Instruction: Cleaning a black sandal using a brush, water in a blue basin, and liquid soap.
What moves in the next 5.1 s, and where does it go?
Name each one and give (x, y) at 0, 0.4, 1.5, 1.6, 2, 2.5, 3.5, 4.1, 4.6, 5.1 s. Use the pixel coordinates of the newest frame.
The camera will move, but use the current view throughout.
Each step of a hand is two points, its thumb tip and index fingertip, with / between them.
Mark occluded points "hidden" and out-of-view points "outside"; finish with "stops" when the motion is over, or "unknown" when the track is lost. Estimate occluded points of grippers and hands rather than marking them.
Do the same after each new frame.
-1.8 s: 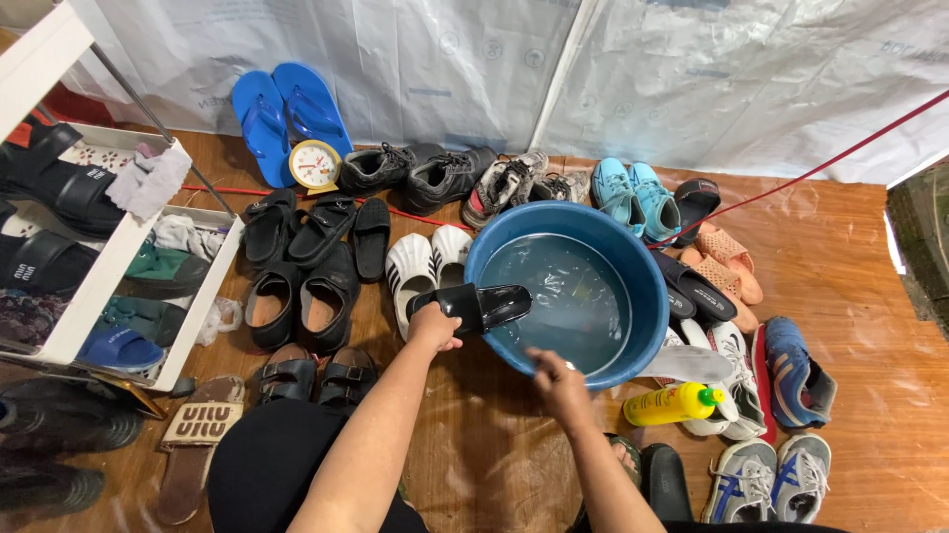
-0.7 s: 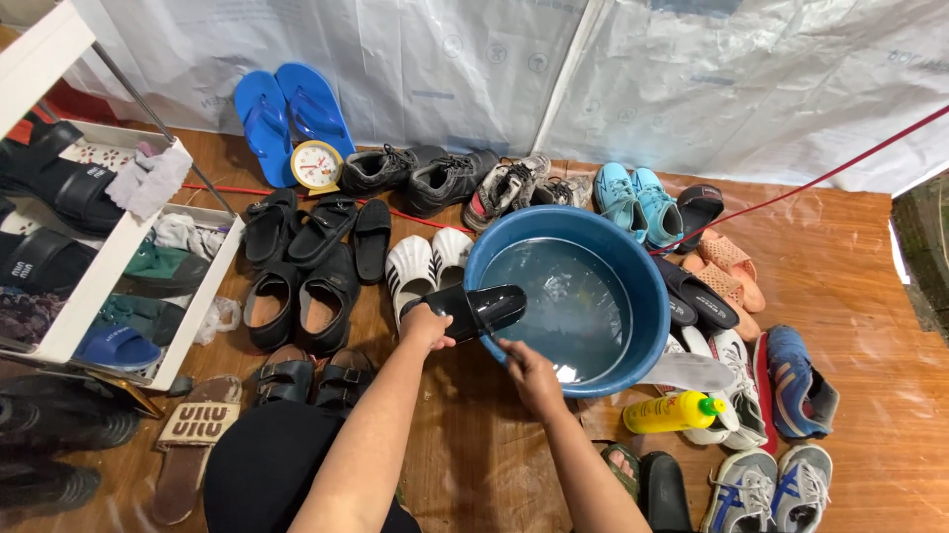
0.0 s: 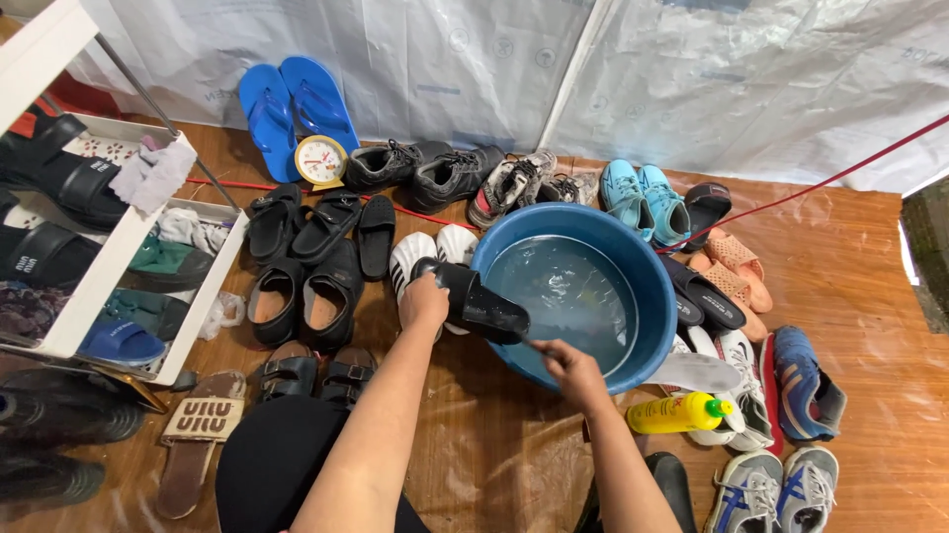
black slide sandal: (474, 302) (473, 296) (487, 293) (488, 294) (486, 290) (492, 292) stops
small dark toothbrush: (529, 342) (532, 349) (531, 313) (535, 335) (521, 322) (531, 320) (520, 316) (498, 325) (505, 360) (511, 363)
left hand: (443, 290)/(429, 280) (464, 309)/(417, 310) (481, 316)/(460, 308) (482, 316)/(461, 309) (487, 322)/(458, 318) (489, 331)/(460, 328) (483, 326)/(457, 326) (487, 327)/(462, 326) (484, 329)/(475, 331) (485, 331)/(472, 330)
right hand: (547, 363)/(537, 348) (540, 362)/(533, 347) (551, 334)/(542, 323) (548, 352)/(538, 340) (536, 339)/(529, 324) (542, 337)/(538, 325) (532, 335)/(526, 322) (505, 347)/(501, 333) (515, 394)/(515, 377) (530, 406)/(528, 387)

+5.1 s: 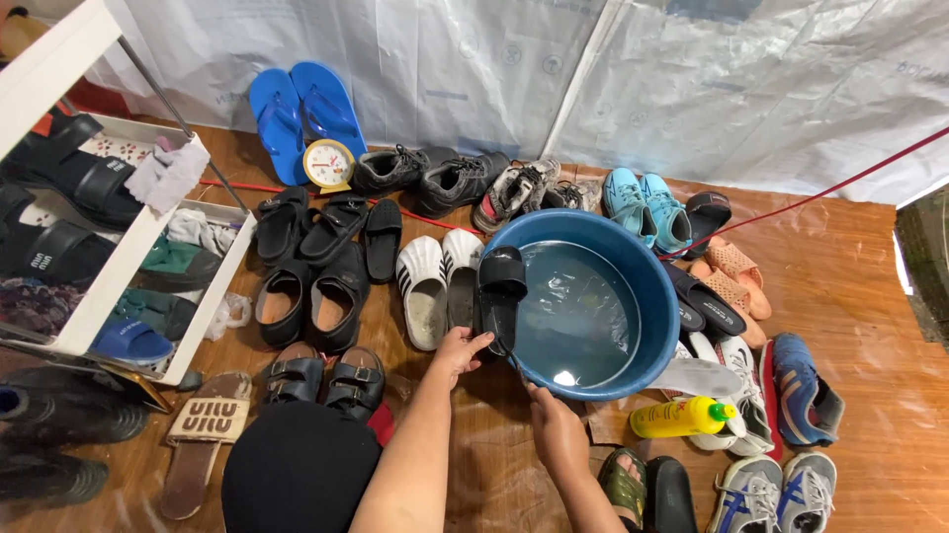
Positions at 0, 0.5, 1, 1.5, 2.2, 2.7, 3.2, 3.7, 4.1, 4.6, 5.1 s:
small dark toothbrush: (516, 367) (531, 352) (531, 317) (519, 324) (503, 334) (497, 331) (498, 335) (505, 335) (498, 323) (521, 310) (521, 301)
left hand: (489, 335)/(476, 335) (495, 334)/(473, 333) (498, 333)/(470, 332) (498, 343)/(475, 339) (496, 343)/(465, 339) (496, 344)/(467, 338) (497, 348)/(469, 340) (499, 342)/(470, 340) (503, 344)/(479, 341) stops
right hand: (536, 409)/(533, 390) (543, 375)/(539, 360) (543, 343)/(539, 331) (529, 326)/(527, 307) (512, 361)/(507, 340) (508, 357)/(502, 341) (507, 358)/(502, 346) (518, 361)/(510, 341) (505, 346)/(500, 330) (533, 330)/(526, 313) (540, 319)/(525, 306)

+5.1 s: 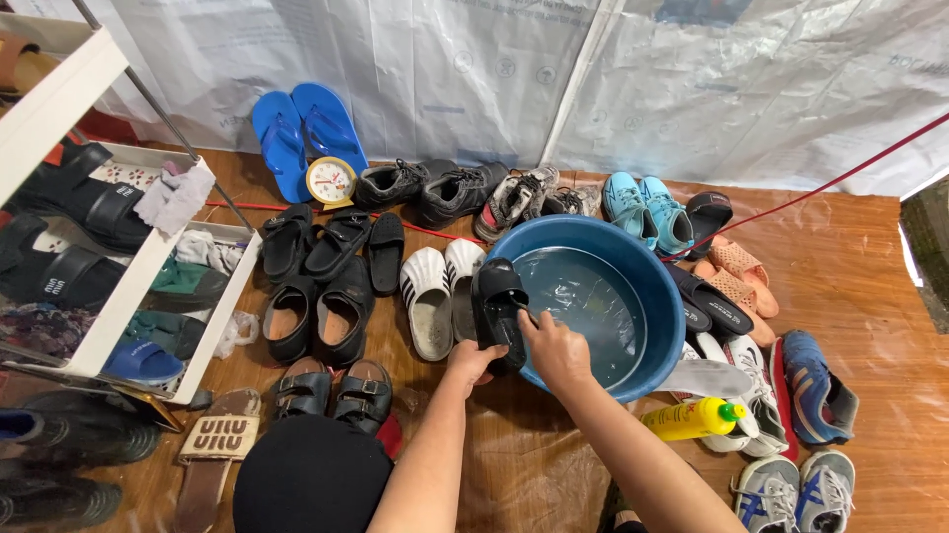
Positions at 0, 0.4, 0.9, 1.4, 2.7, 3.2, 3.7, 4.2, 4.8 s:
black slide sandal: (500, 314) (502, 311) (494, 310) (483, 305) (475, 314) stops
small dark toothbrush: (522, 308) (526, 324) (498, 327) (567, 305) (549, 316) (551, 318) (558, 326) (564, 320) (557, 330)
left hand: (510, 351)/(483, 349) (507, 346)/(484, 348) (498, 352)/(481, 352) (450, 321)/(428, 324) (432, 308)/(410, 307) stops
right hand: (541, 326)/(526, 313) (543, 351)/(534, 332) (508, 348)/(501, 329) (586, 334)/(573, 310) (575, 339)/(561, 323) (576, 343)/(562, 326) (585, 345)/(569, 329) (589, 343)/(576, 324) (585, 345)/(569, 332)

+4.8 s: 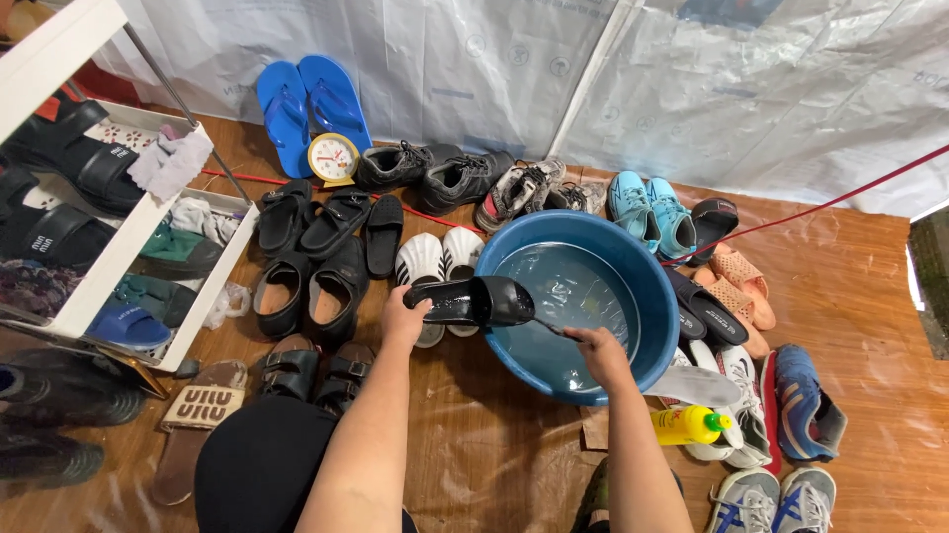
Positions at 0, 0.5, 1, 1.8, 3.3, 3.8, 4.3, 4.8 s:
small dark toothbrush: (553, 329) (526, 304) (557, 315) (544, 316) (537, 328) (556, 327) (550, 324) (509, 359)
left hand: (430, 299)/(409, 289) (428, 301)/(406, 292) (429, 302)/(407, 294) (427, 298)/(408, 289) (430, 303)/(409, 294) (429, 303)/(407, 297) (429, 306)/(407, 299) (458, 334)/(442, 329)
right hand: (580, 345)/(565, 331) (538, 324)/(528, 305) (584, 340)/(573, 320) (551, 330)/(551, 324) (545, 337)/(547, 335) (576, 344)/(578, 342) (566, 341)/(567, 337) (525, 375)/(521, 371)

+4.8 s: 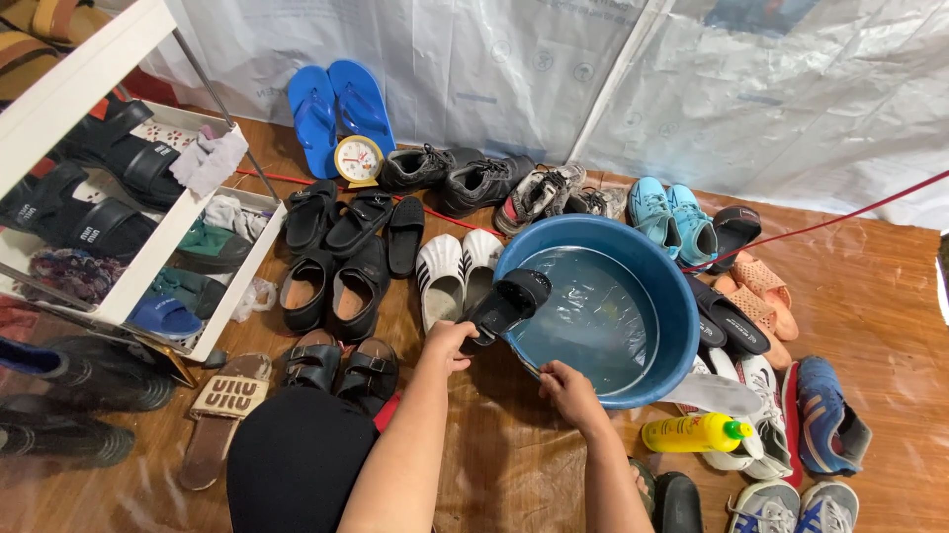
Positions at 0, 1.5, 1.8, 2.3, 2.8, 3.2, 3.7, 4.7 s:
small dark toothbrush: (526, 361) (493, 363) (501, 329) (510, 328) (533, 334) (513, 344) (512, 332) (503, 326)
left hand: (476, 334)/(460, 328) (482, 320)/(482, 328) (492, 313)/(475, 318) (495, 318)/(476, 321) (498, 333)/(479, 328) (489, 337)/(474, 331) (489, 331)/(473, 328) (481, 323)/(482, 323)
right hand: (542, 378)/(537, 373) (494, 389)/(493, 371) (499, 353)/(503, 337) (512, 351)/(514, 333) (537, 368)/(537, 346) (520, 380)/(517, 354) (519, 364)/(516, 339) (504, 356)/(506, 335)

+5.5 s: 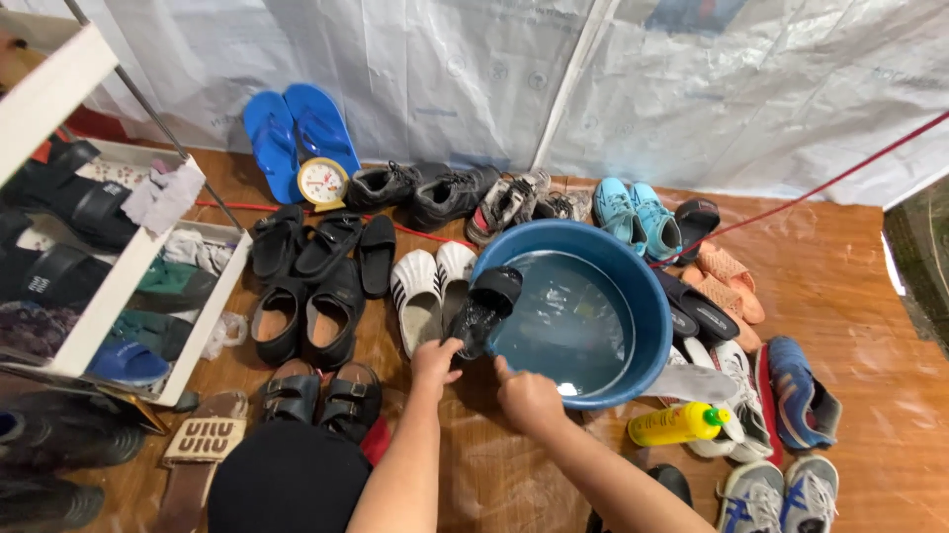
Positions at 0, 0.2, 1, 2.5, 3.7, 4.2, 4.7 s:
small dark toothbrush: (491, 352) (508, 314) (607, 322) (493, 348) (505, 348) (501, 345) (493, 344)
left hand: (462, 340)/(450, 344) (469, 341)/(453, 343) (455, 320)/(439, 327) (446, 341)/(432, 306) stops
right hand: (510, 385)/(502, 360) (515, 340)/(512, 319) (620, 343)/(614, 336) (509, 376)/(507, 361) (516, 369)/(515, 362) (516, 366)/(513, 360) (510, 365)/(503, 360)

